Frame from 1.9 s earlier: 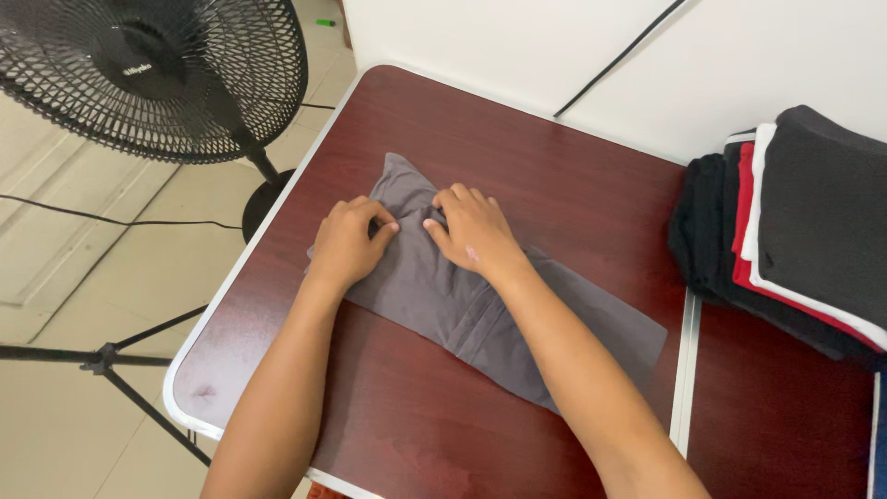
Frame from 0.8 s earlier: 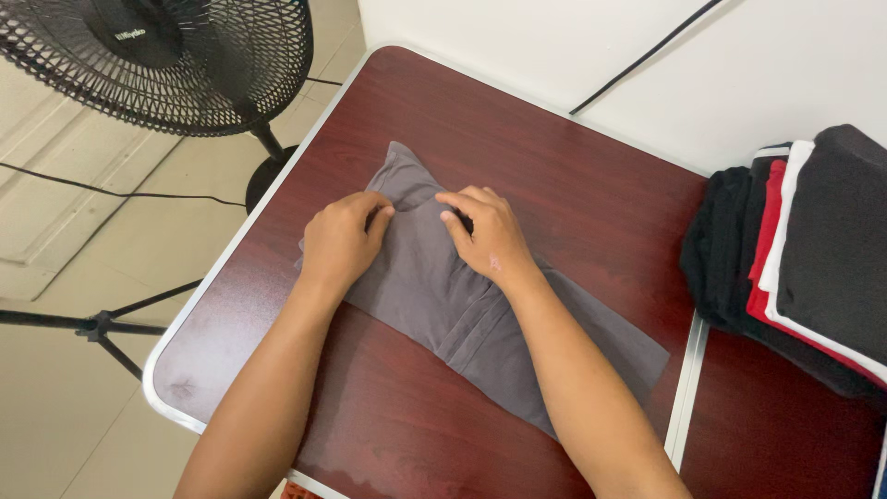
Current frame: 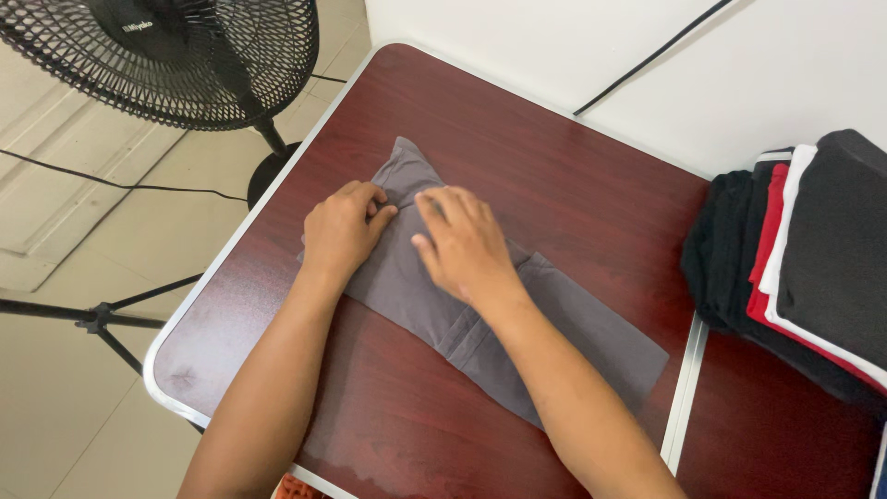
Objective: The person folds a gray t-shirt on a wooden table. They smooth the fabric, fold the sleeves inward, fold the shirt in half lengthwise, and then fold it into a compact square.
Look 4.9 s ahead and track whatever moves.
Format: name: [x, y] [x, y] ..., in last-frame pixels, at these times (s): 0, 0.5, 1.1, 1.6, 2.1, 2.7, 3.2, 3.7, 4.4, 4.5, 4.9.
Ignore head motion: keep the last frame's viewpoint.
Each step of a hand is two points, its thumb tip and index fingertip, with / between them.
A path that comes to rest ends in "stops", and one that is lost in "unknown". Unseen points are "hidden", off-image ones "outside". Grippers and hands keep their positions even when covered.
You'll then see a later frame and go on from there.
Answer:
gray t-shirt: [474, 302] [475, 301] [475, 301] [473, 302] [476, 298] [478, 293] [470, 292] [484, 295] [504, 314] stops
left hand: [391, 212]/[381, 201] [394, 212]/[384, 201] [388, 207]/[382, 200] [389, 206]/[383, 199] [391, 201]/[389, 190] [426, 197]/[420, 161] [424, 194]/[418, 156] [441, 201]/[438, 169] [542, 307]/[521, 300] [543, 307]/[525, 299] [533, 311]/[513, 300]
right hand: [415, 246]/[419, 200] [424, 253]/[442, 194] [392, 273]/[407, 213] [412, 251]/[424, 193] [415, 249]/[440, 192] [417, 251]/[440, 193] [417, 248]/[435, 191] [622, 290]/[633, 257] [664, 362]/[689, 373] [664, 364]/[691, 368] [666, 367]/[687, 376]

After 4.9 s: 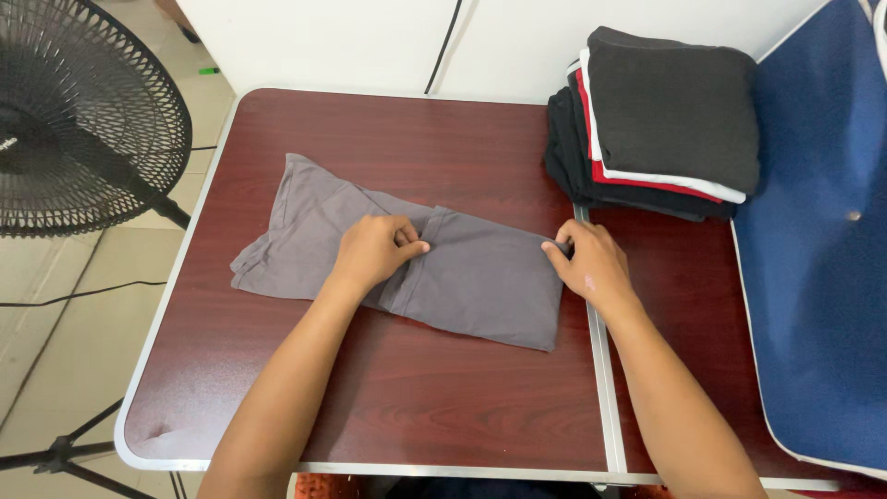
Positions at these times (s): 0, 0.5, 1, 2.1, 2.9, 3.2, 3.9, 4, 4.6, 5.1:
gray t-shirt: [409, 261] [404, 257] [402, 254] [409, 250] [427, 250] [493, 255] [415, 247] [416, 245] [437, 285] [436, 285]
left hand: [426, 247]/[409, 246] [420, 247]/[399, 233] [403, 230]/[404, 226] [406, 227]/[398, 223] [454, 266]/[443, 209] [438, 249]/[445, 195] [388, 215]/[367, 228] [400, 232]/[369, 247] [405, 241]/[382, 223] [395, 296]/[370, 276]
right hand: [545, 248]/[563, 248] [541, 263]/[553, 221] [539, 272]/[565, 280] [553, 243]/[561, 243] [561, 233]/[556, 216] [616, 193]/[600, 172] [455, 199]/[451, 177] [465, 198]/[461, 176] [484, 270]/[506, 271] [457, 262]/[459, 222]

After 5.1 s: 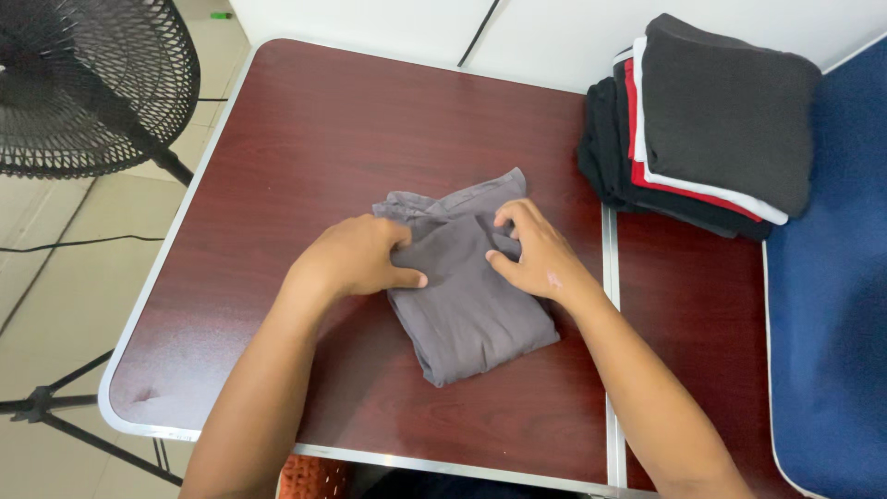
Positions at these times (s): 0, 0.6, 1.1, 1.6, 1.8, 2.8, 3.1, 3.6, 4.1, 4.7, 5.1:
gray t-shirt: [464, 280] [483, 254] [470, 251] [470, 250] [472, 254] [482, 258] [488, 254] [475, 254] [475, 247] stops
left hand: [422, 287]/[396, 262] [444, 186]/[416, 165] [421, 195]/[389, 152] [450, 267]/[423, 243] [448, 270]/[426, 261] [430, 205]/[432, 230] [432, 200]/[414, 195] [495, 183]/[488, 168] [503, 179]/[495, 163] [496, 179]/[495, 166] [496, 164]/[498, 159]
right hand: [487, 258]/[495, 216] [521, 209]/[523, 181] [504, 222]/[518, 174] [505, 232]/[517, 200] [512, 224]/[522, 194] [519, 227]/[526, 220] [540, 209]/[545, 191] [524, 201]/[530, 181] [531, 197]/[532, 180] [521, 204]/[518, 187] [525, 203]/[518, 189]

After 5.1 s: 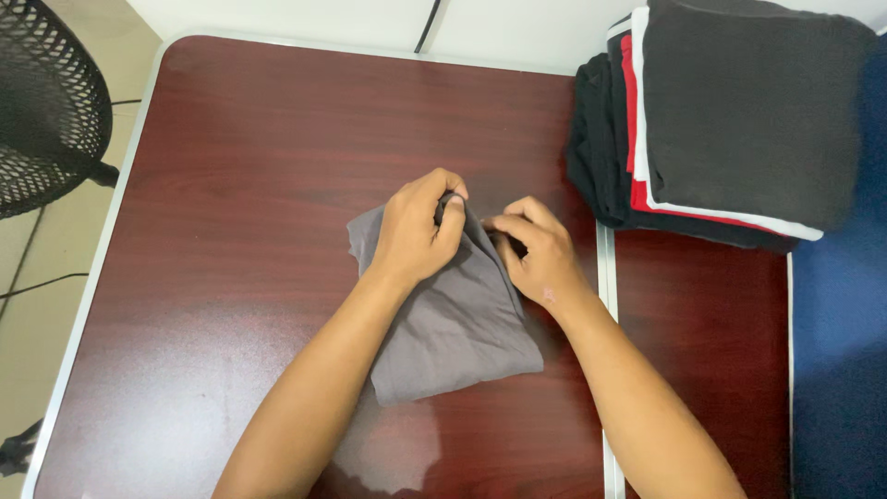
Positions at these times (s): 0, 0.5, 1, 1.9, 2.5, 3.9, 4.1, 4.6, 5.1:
gray t-shirt: [445, 301] [447, 296] [429, 293] [434, 301] [438, 295] [444, 302] [447, 306] [441, 296] [440, 307]
left hand: [456, 200]/[458, 193] [480, 190]/[455, 157] [488, 318]/[422, 235] [421, 289]/[376, 222] [411, 287]/[374, 222] [366, 382]/[404, 303] [380, 394]/[416, 337] [418, 366]/[421, 368] [417, 406]/[429, 384]
right hand: [499, 235]/[489, 221] [490, 246]/[480, 220] [432, 303]/[442, 235] [390, 290]/[395, 222] [419, 266]/[422, 208] [518, 257]/[513, 236] [512, 261]/[517, 241] [501, 263]/[508, 246] [501, 260]/[508, 243]

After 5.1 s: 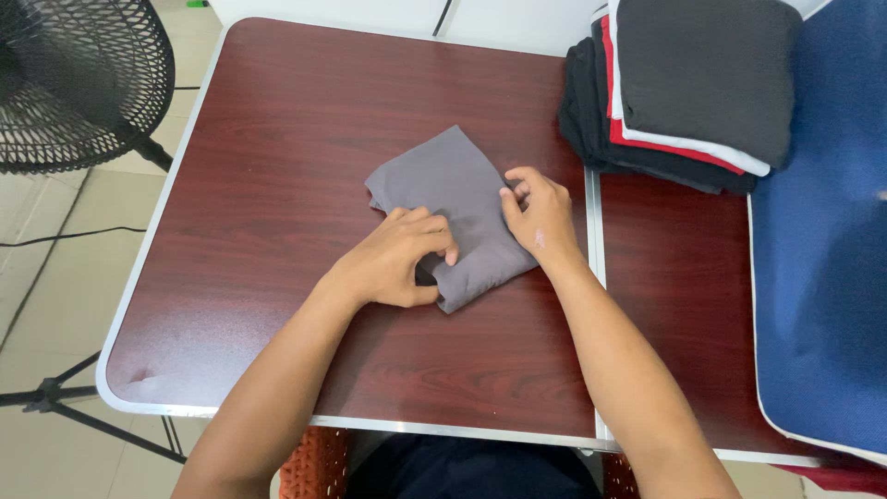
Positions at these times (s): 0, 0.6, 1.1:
left hand: [432, 290]/[444, 266] [444, 264]/[439, 222] [373, 208]/[380, 161]
right hand: [505, 191]/[511, 176] [502, 195]/[507, 166] [468, 231]/[462, 183]

